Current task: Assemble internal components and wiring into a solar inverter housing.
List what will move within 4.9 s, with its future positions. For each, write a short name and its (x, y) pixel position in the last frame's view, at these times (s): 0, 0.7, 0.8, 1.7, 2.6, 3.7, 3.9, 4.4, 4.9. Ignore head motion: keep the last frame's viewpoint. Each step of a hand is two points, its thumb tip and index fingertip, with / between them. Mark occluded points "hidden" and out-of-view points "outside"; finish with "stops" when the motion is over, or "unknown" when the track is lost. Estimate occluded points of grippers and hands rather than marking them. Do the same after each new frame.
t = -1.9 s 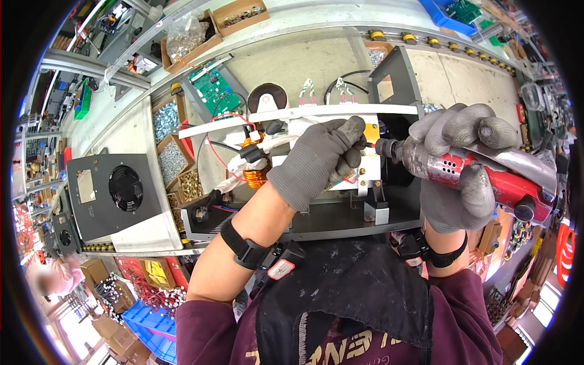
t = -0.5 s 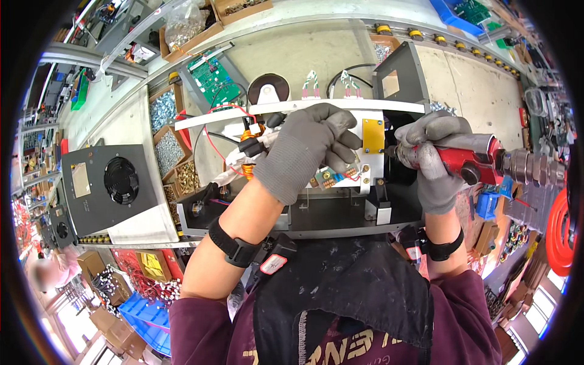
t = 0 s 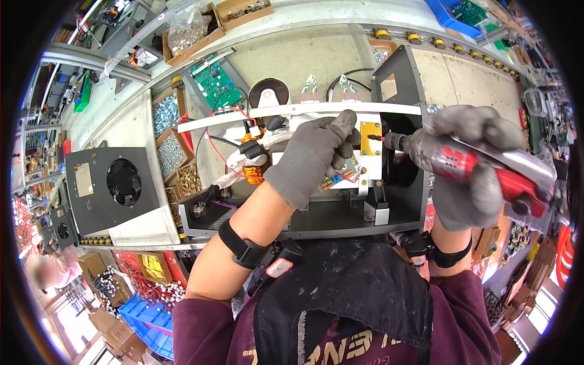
red pneumatic screwdriver: (470, 166) (464, 141) (457, 119) (428, 97) (444, 142) (514, 235) (457, 222) (405, 250) (374, 262)
wired inverter housing with copper coil: (315, 172) (315, 172) (315, 172) (315, 172) (315, 172) (314, 161) (316, 159) (333, 138) (410, 127)
gray-green work pallet: (301, 59) (301, 59) (301, 59) (301, 59) (301, 59) (301, 59) (291, 79) (316, 79) (379, 100)
left hand: (351, 115)/(353, 139) (349, 108)/(355, 158) (332, 105)/(346, 154) (332, 109)/(343, 151) (331, 115)/(342, 154) (251, 236)/(241, 220) (253, 232)/(239, 219) (256, 133)/(256, 99) (315, 87)/(309, 83)
right hand: (472, 180)/(483, 119) (462, 141)/(471, 89) (431, 112)/(435, 74) (382, 94)/(385, 73) (415, 141)/(431, 120) (509, 218)/(524, 205) (444, 217)/(456, 211) (397, 252)/(415, 246) (351, 242)/(367, 238)

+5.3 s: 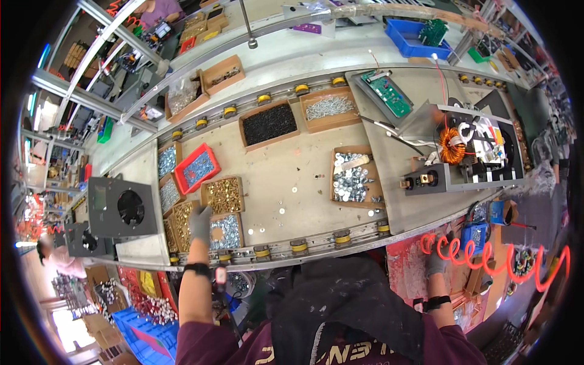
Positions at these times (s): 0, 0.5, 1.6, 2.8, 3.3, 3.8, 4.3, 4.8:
inverter housing with fan and bare heatsink: (121, 207) (121, 207) (178, 179) (325, 182) (317, 184) (277, 180) (263, 177) (346, 175)
off-white work pallet: (139, 210) (135, 205) (185, 160) (313, 188) (304, 183) (269, 183) (260, 180) (328, 183)
red-handled brush: (522, 225) (522, 225) (522, 225) hidden (514, 293) (313, 172) (288, 167) (481, 284)
left hand: (208, 209)/(207, 210) (166, 241)/(161, 244) (219, 233)/(206, 234) (329, 247)/(323, 240) (322, 243)/(319, 234) (258, 241)/(259, 233) (242, 239)/(245, 232) (315, 244)/(316, 239)
right hand: (439, 240)/(448, 234) (381, 243)/(390, 239) (434, 277)/(428, 272) (502, 218)/(499, 215) (524, 297)/(524, 290) (261, 169)/(255, 167) (238, 164)/(237, 163) (476, 286)/(464, 277)

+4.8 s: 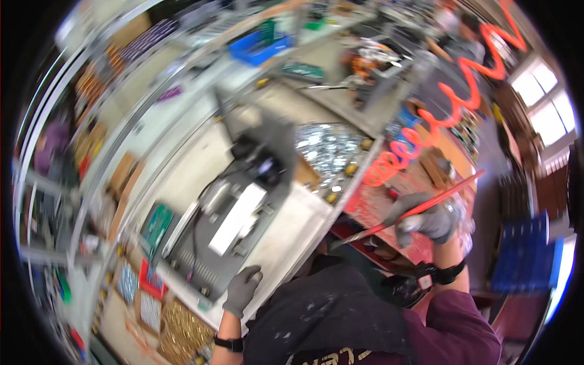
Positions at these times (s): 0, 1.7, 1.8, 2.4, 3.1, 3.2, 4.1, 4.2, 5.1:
inverter housing with fan and bare heatsink: (233, 210) (244, 215) stops
red-handled brush: (422, 208) (427, 100) (427, 100) hidden hidden hidden hidden hidden hidden
bent copper busbar: hidden (432, 195) (432, 195) (388, 201) (230, 270) (207, 279) (180, 247) (183, 247) (188, 242)
left hand: (260, 275)/(260, 270) (334, 215)/(328, 210) (335, 214)/(328, 209) (385, 197)/(380, 194) (241, 271)/(246, 268) (216, 278)/(220, 276) (173, 256)/(170, 250) (174, 256)/(171, 249) (178, 246)/(176, 240)
right hand: (406, 223)/(390, 222) (433, 197)/(434, 198) (432, 197)/(434, 197) (405, 210)/(401, 202) (310, 178)/(306, 176) (310, 175)/(307, 171) (194, 252)/(192, 248) (194, 252)/(193, 248) (195, 251)/(197, 253)

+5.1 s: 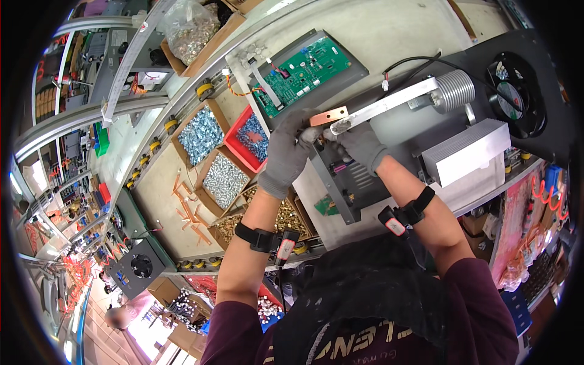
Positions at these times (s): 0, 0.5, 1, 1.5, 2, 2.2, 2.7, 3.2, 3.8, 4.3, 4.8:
inverter housing with fan and bare heatsink: (433, 132) (433, 132) (433, 132) (433, 132) (433, 132) (433, 132) (445, 129) (460, 116) (466, 115) (464, 124) (464, 124)
bent copper busbar: (326, 118) (322, 118) (326, 117) (326, 117) (325, 117) (325, 116) (330, 132) (393, 143) (363, 131) stops
left hand: (322, 130)/(315, 113) (318, 130)/(312, 117) (319, 131)/(313, 116) (319, 131)/(314, 116) (322, 132)/(313, 116) (322, 129)/(314, 115) (328, 146)/(323, 136) (387, 166)/(380, 146) (312, 168)/(306, 163) (312, 178)/(311, 167) (306, 172)/(298, 165)
right hand: (329, 133)/(328, 134) (327, 134)/(327, 135) (334, 136)/(331, 140) (331, 132)/(333, 140) (330, 130)/(334, 132) (329, 130)/(335, 131) (359, 160)/(357, 152) (388, 195)/(390, 170) (398, 186)/(400, 165) (369, 204)/(366, 179) (352, 182)/(341, 180)

